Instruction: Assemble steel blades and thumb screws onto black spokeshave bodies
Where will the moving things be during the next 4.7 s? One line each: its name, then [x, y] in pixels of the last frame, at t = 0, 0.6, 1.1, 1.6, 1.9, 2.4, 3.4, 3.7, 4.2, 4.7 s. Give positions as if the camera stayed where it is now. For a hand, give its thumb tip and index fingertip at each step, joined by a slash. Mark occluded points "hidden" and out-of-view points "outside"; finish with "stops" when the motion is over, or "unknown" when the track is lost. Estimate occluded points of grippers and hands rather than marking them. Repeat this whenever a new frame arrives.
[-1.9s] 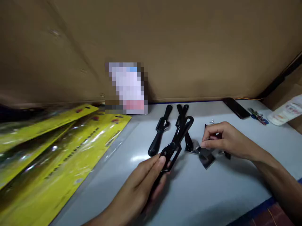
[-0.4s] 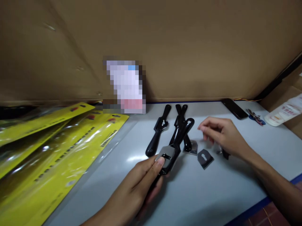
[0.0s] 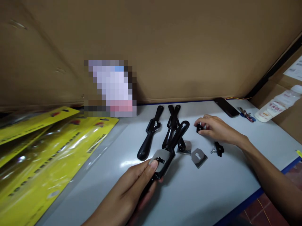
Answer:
black spokeshave body: [164, 161] [164, 160] [164, 160] [164, 164] [165, 161] [163, 159] [165, 163] [165, 164] [161, 166] [165, 171]
slotted steel blade: [161, 159] [162, 157] [161, 156] [161, 154] [162, 152] [153, 159] hidden hidden hidden hidden
black clamp cap: [200, 127] [208, 134] [188, 146] [163, 163] [164, 161] [161, 157] [159, 161] [158, 163] hidden hidden
silver thumb screw: [203, 122] [203, 122] [203, 122] [203, 122] [203, 122] [203, 120] [161, 157] [159, 157] [156, 160] [160, 164]
left hand: [163, 159]/[160, 185] [160, 157]/[161, 182] [164, 156]/[162, 181] [166, 157]/[160, 184] [168, 160]/[160, 181] [163, 160]/[161, 180] [169, 160]/[163, 180] [167, 159]/[163, 178] [169, 160]/[163, 174] [171, 166]/[176, 165]
right hand: [200, 131]/[195, 127] [206, 135]/[209, 133] [185, 141]/[191, 134] [167, 155]/[170, 159] [171, 145]/[174, 148] [202, 121]/[203, 121] [162, 153]/[161, 161] [159, 152]/[161, 161] [164, 153]/[164, 164] [166, 158]/[164, 168]

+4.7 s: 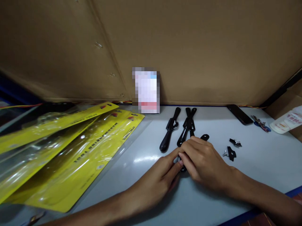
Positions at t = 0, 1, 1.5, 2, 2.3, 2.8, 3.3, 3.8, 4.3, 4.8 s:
silver thumb screw: [179, 158] hidden hidden [187, 158] [186, 158] [187, 157] [188, 159] [184, 156] [187, 155] [187, 158]
left hand: [189, 160]/[192, 161] [189, 159]/[190, 169] [189, 160]/[191, 165] [186, 160]/[196, 155] [188, 160]/[197, 154] [188, 160]/[198, 151] [187, 160]/[195, 150] [190, 160]/[199, 152] [188, 162]/[197, 152] [186, 163]/[195, 151]
right hand: [184, 152]/[182, 162] [181, 160]/[185, 162] [186, 155]/[187, 159] [186, 150]/[192, 160] [184, 161]/[187, 160] [188, 159]/[180, 161] [186, 155]/[185, 163] [184, 163]/[186, 171] [187, 159]/[193, 169] [188, 152]/[192, 162]

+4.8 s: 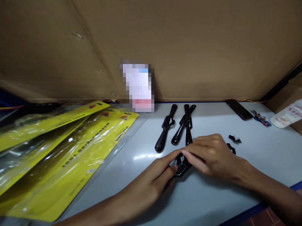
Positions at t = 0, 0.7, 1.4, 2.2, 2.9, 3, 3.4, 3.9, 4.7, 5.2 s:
black spokeshave body: [182, 164] [182, 165] [185, 166] [188, 175] [211, 124] [216, 112] [213, 115] [215, 113] stops
black clamp cap: [180, 161] [180, 162] [183, 163] [186, 170] [210, 122] [215, 111] stops
silver thumb screw: [182, 159] [182, 157] [184, 161] [185, 168] [210, 120] [215, 108] [213, 112] [215, 110] stops
black spokeshave body: [184, 121] [184, 121] [184, 121] [184, 121] [184, 121] [184, 121] [184, 121] [184, 121] [219, 130] [172, 149]
left hand: [183, 163]/[192, 150] [184, 162]/[196, 150] [185, 166]/[196, 157] [186, 169]/[181, 184] [166, 143]/[185, 156] [173, 151]/[185, 164] [180, 159]/[185, 175] [192, 174]/[185, 195] [178, 152]/[180, 162] [176, 153]/[175, 166]
right hand: [184, 152]/[189, 162] [184, 156]/[189, 166] [186, 151]/[193, 160] [185, 179]/[200, 166] [208, 115]/[222, 129] [215, 105]/[227, 120] [214, 111]/[218, 120] [190, 137]/[177, 134] [229, 95]/[220, 103] [195, 131]/[194, 132]

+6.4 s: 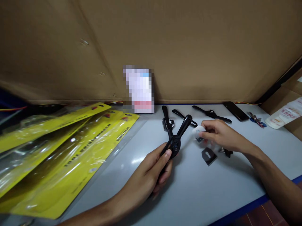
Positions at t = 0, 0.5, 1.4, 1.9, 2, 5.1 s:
slotted steel blade: [199, 134] [195, 142] [178, 150] [177, 151] [176, 151] hidden
left hand: [177, 150]/[171, 161] [175, 150]/[170, 162] [183, 152]/[175, 166] [184, 157]/[176, 172] [184, 157]/[175, 172] unknown
right hand: [197, 135]/[207, 137] [188, 147]/[199, 144] [176, 153]/[187, 149] [174, 151]/[184, 154] [174, 151]/[185, 154] [223, 132]/[226, 132]

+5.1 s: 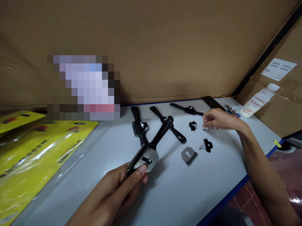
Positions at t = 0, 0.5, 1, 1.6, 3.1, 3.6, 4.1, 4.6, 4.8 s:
slotted steel blade: hidden hidden hidden [150, 161] [156, 158] [141, 153] [141, 152] [146, 152] [146, 153]
black clamp cap: [208, 145] [209, 149] [201, 142] [137, 161] [142, 160] [135, 164] stops
silver thumb screw: [201, 147] [201, 147] [201, 147] hidden [199, 142] [160, 153] [151, 160] [153, 161] [153, 162]
right hand: [204, 127]/[206, 127] [205, 150]/[209, 145] [203, 144]/[204, 142] [154, 156]/[170, 151] [203, 143]/[203, 147] [160, 155]/[164, 151] [154, 158]/[153, 164] [156, 161]/[155, 168] [157, 160]/[155, 165]

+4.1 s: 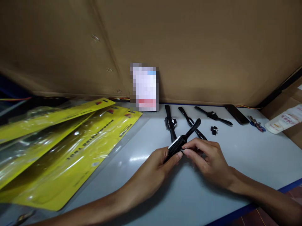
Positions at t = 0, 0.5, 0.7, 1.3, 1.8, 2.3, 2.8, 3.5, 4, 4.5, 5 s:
left hand: [189, 154]/[175, 167] [187, 154]/[178, 167] [188, 155]/[178, 167] [189, 152]/[181, 167] [188, 156]/[179, 169] [188, 156]/[179, 169] [186, 154]/[179, 169] [185, 151]/[178, 166] [187, 150]/[171, 167] [186, 151]/[166, 171] [186, 152]/[175, 168]
right hand: [185, 150]/[183, 155] [185, 153]/[182, 159] [185, 152]/[182, 156] [182, 150]/[188, 153] [187, 147]/[190, 159] [185, 153]/[183, 159] [185, 151]/[186, 156] [185, 153]/[192, 150] [182, 155]/[189, 155] [181, 155]/[188, 153] [186, 156]/[185, 150]

